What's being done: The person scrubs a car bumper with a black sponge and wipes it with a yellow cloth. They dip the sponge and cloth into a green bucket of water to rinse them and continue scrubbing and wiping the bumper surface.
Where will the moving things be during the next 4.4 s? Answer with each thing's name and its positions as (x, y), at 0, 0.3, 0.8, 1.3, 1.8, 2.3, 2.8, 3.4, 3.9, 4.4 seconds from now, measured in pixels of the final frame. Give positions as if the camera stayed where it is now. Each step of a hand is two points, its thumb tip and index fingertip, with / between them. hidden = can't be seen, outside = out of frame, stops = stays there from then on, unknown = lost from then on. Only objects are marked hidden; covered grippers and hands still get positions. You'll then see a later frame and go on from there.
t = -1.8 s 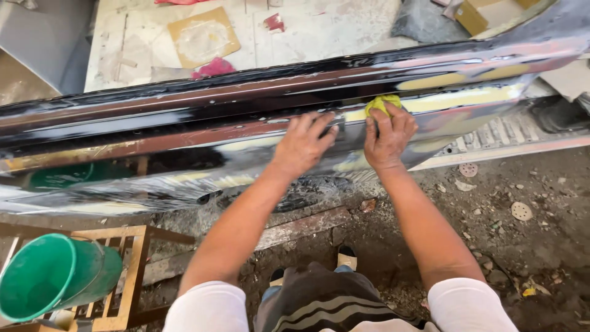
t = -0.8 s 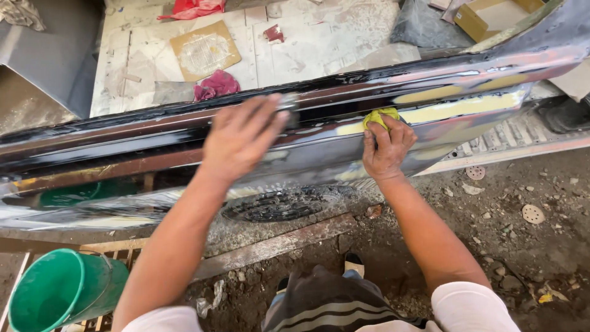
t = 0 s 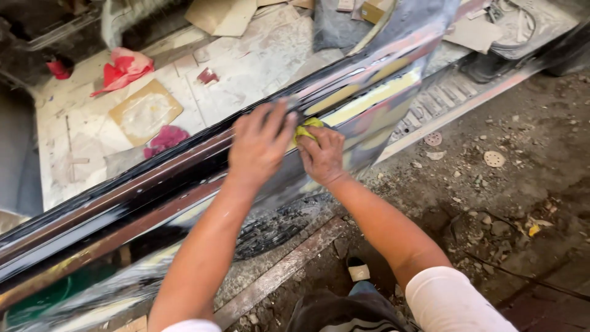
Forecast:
black sanding sponge: (289, 110) (333, 93) (352, 93) (398, 80) (398, 78) (259, 141) (283, 133) (190, 178) (226, 167) (291, 124)
yellow cloth: (309, 129) (325, 125) (351, 118) (359, 115) (367, 112) (376, 108) (321, 141) (310, 143) (308, 144) (315, 139)
left hand: (285, 139)/(289, 114) (324, 126)/(331, 97) (341, 119)/(354, 96) (383, 113)/(388, 97) (394, 108)/(396, 94) (256, 162)/(257, 149) (284, 167)/(283, 158) (191, 191)/(190, 192) (216, 189)/(219, 186) (289, 154)/(288, 139)
right hand: (299, 145)/(300, 138) (306, 155)/(304, 145) (349, 138)/(345, 131) (365, 132)/(367, 117) (367, 135)/(370, 116) (366, 123)/(368, 116) (314, 154)/(317, 146) (303, 156)/(304, 151) stops

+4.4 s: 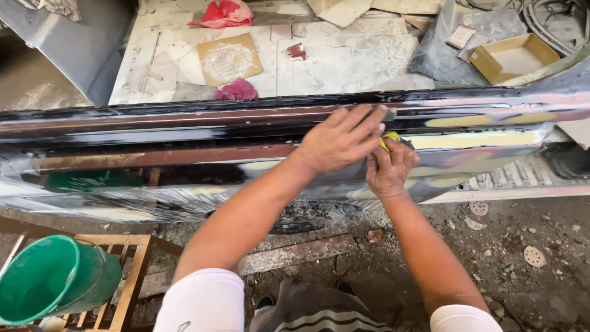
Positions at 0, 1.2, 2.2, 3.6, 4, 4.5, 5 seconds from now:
black sanding sponge: (383, 115) (367, 117) (342, 170) (415, 143) (381, 148) (494, 150) (529, 144)
yellow cloth: (389, 140) (485, 109) (344, 200) (352, 151) (197, 169) (327, 158) (390, 157)
left hand: (368, 143)/(373, 128) (348, 140)/(364, 121) (341, 193)/(343, 176) (351, 162)/(361, 150) (201, 173)/(189, 160) (335, 173)/(337, 152) (394, 172)/(398, 149)
right hand: (369, 150)/(375, 145) (460, 118)/(475, 112) (340, 184)/(333, 166) (416, 151)/(415, 143) (370, 165)/(378, 151) (477, 156)/(493, 147) (501, 150)/(512, 144)

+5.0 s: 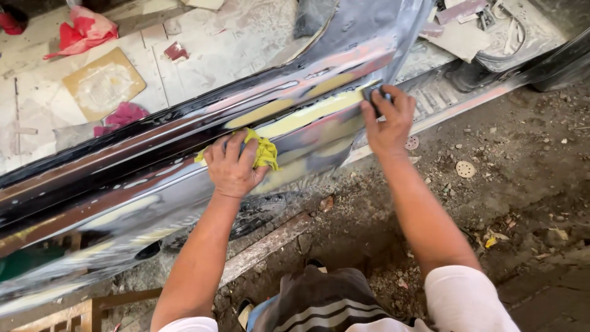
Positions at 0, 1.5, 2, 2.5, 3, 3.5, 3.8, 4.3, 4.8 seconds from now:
black sanding sponge: (375, 95) (427, 109) (383, 54) (328, 85) (288, 91) (255, 100) (169, 133) (272, 100) (350, 49)
yellow cloth: (253, 151) (384, 52) (269, 94) (127, 159) (43, 173) outside outside (1, 162) (3, 161)
left hand: (266, 163)/(255, 141) (402, 65)/(413, 40) (284, 107)/(311, 82) (139, 166)/(156, 144) (55, 181)/(42, 163) outside outside (0, 167)/outside outside
right hand: (355, 109)/(361, 100) (417, 111)/(428, 102) (372, 65)/(393, 42) (316, 85)/(324, 74) (265, 93)/(268, 88) (236, 102)/(239, 97) (167, 139)/(171, 137) (260, 109)/(269, 105) (336, 61)/(342, 58)

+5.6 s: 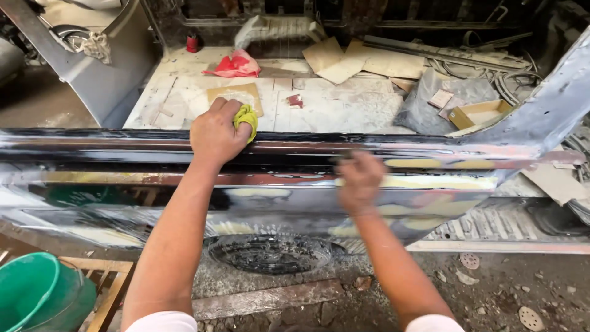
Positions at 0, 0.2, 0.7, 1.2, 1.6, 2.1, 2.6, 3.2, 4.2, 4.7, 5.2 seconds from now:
black sanding sponge: (349, 160) (293, 164) (258, 156) (231, 149) (262, 152) (146, 153) (149, 145) (200, 148) (288, 148) (397, 151) (397, 147)
yellow cloth: (244, 121) (245, 123) (224, 118) (125, 108) (95, 113) (96, 116) (89, 115) (83, 114) (186, 144) (352, 135) (220, 147)
left hand: (244, 123)/(241, 109) (243, 124)/(239, 108) (231, 126)/(222, 103) (126, 113)/(112, 95) (98, 118)/(85, 100) (103, 118)/(82, 101) (95, 119)/(75, 101) (89, 116)/(69, 98) (216, 155)/(208, 138) (366, 162)/(386, 139) (240, 165)/(227, 148)
right hand: (345, 164)/(342, 164) (307, 174)/(292, 167) (275, 171)/(261, 162) (242, 160)/(232, 154) (275, 160)/(262, 158) (159, 168)/(148, 160) (166, 160)/(151, 151) (210, 162)/(198, 153) (300, 163)/(290, 156) (384, 159)/(386, 155) (388, 154)/(393, 151)

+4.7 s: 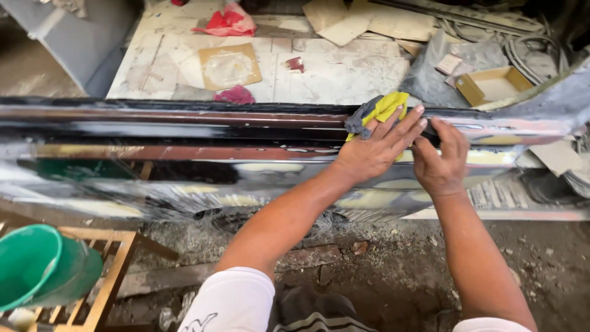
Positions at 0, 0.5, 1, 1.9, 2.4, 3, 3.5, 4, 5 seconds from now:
black sanding sponge: (429, 134) (429, 130) (431, 123) (77, 111) (106, 127) (163, 121) (165, 126) (174, 136) (187, 151)
yellow cloth: (380, 114) (232, 124) (368, 115) outside outside outside (24, 85) (30, 85) (35, 87)
left hand: (393, 145)/(420, 121) (253, 144)/(240, 126) (352, 142)/(367, 134) outside outside outside (28, 85)/outside (32, 87)/(4, 77) (41, 88)/(9, 73)
right hand: (413, 142)/(417, 138) (418, 136)/(424, 134) (421, 134)/(427, 131) (99, 134)/(72, 120) (127, 137)/(100, 129) (170, 132)/(155, 126) (181, 133)/(158, 128) (95, 138)/(70, 126) (191, 166)/(180, 152)

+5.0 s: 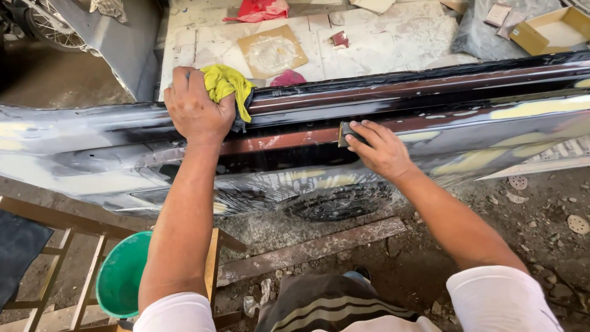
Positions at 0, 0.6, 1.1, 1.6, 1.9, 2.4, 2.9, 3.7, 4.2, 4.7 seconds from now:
black sanding sponge: (349, 135) (338, 127) (345, 128) (346, 125) (349, 128) (401, 116) (457, 115) (558, 111) (540, 115) (513, 141)
yellow cloth: (226, 87) (228, 85) (228, 88) (226, 85) (228, 89) (226, 86) (234, 82) (541, 116) (304, 151) (445, 190)
left hand: (229, 88)/(208, 76) (229, 90)/(211, 78) (230, 89)/(210, 79) (228, 90)/(208, 79) (229, 91)/(210, 80) (223, 88)/(207, 80) (237, 87)/(222, 78) (515, 147)/(526, 128) (313, 162)/(304, 156) (443, 180)/(448, 154)
right hand: (349, 149)/(346, 136) (346, 141)/(339, 134) (340, 134)/(355, 125) (348, 128)/(367, 119) (350, 127)/(364, 127) (397, 119)/(408, 121) (451, 119)/(463, 123) (548, 116)/(565, 118) (543, 120)/(567, 107) (517, 145)/(523, 130)

